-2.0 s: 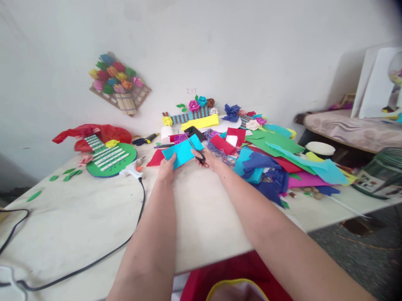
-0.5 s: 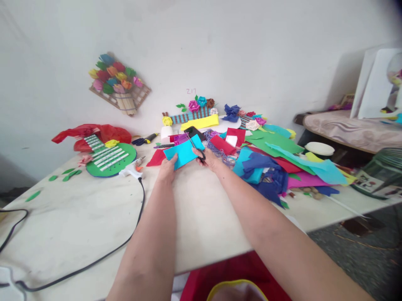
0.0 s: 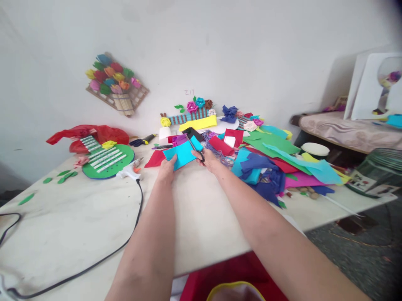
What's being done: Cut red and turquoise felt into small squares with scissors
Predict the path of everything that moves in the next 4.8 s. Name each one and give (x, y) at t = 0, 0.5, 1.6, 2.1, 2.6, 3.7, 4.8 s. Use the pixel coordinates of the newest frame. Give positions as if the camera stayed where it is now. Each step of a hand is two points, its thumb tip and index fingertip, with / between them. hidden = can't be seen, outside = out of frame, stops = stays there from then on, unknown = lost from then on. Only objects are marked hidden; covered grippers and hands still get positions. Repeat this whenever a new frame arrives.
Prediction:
large folded turquoise felt sheet: (183, 153) (174, 153) (174, 153) (174, 152) (174, 153) (185, 147) (183, 149)
narrow turquoise felt strip: hidden (196, 163) (196, 163) (194, 163) (223, 135) (282, 147) (282, 147)
left hand: (178, 153)/(177, 154) (171, 153)/(170, 152) (170, 153)/(168, 151) (170, 153)/(168, 152) (171, 152)/(169, 151) (178, 152)/(179, 154) (176, 150)/(176, 157)

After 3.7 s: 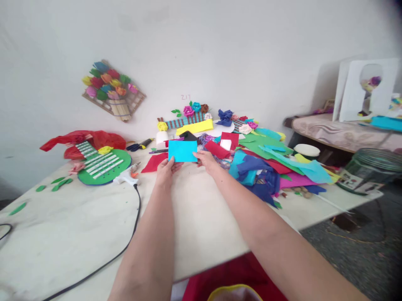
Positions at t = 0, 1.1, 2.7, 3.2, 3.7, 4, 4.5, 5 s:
large folded turquoise felt sheet: (183, 151) (181, 153) (175, 159) (175, 159) (173, 159) (174, 159) (178, 160) (186, 165)
small turquoise felt rectangle: hidden hidden (185, 152) (186, 150) (201, 145) (207, 143) (205, 148) (205, 148)
left hand: (176, 156)/(176, 158) (173, 154)/(173, 161) (161, 158)/(164, 165) (162, 157)/(164, 164) (159, 158)/(162, 166) (162, 156)/(164, 165) (166, 155)/(169, 163) (177, 157)/(177, 164)

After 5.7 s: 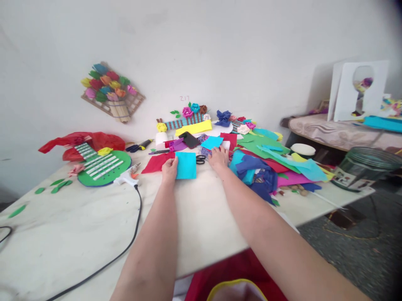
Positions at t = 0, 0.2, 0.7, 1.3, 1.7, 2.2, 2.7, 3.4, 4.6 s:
large folded turquoise felt sheet: (186, 166) (185, 164) (185, 161) (188, 157) (191, 157) (194, 158) (190, 159) stops
left hand: (179, 157)/(178, 163) (177, 156)/(176, 162) (176, 155)/(176, 159) (186, 159)/(181, 157) (186, 159)/(179, 154) (192, 158)/(189, 151) (190, 161)/(191, 154) (181, 161)/(180, 156) (180, 162)/(179, 157)
right hand: (209, 154)/(211, 150) (207, 150)/(208, 151) (190, 158)/(194, 162) (192, 154)/(196, 159) (191, 156)/(197, 160) (189, 156)/(194, 159) unknown

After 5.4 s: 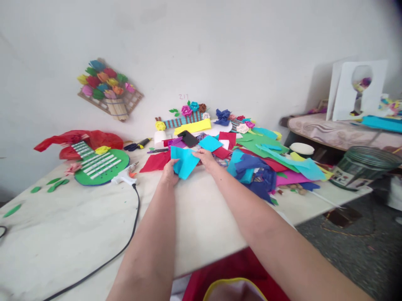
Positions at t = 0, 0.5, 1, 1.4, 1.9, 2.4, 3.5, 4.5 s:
large folded turquoise felt sheet: (185, 161) (184, 159) (186, 160) (187, 162) (191, 164) (195, 169) (186, 165) (189, 162)
left hand: (179, 160)/(180, 157) (181, 158)/(182, 153) (184, 159)/(184, 154) (185, 159)/(186, 153) (189, 163)/(188, 153) (190, 168)/(192, 155) (178, 156)/(176, 157) (186, 159)/(186, 158)

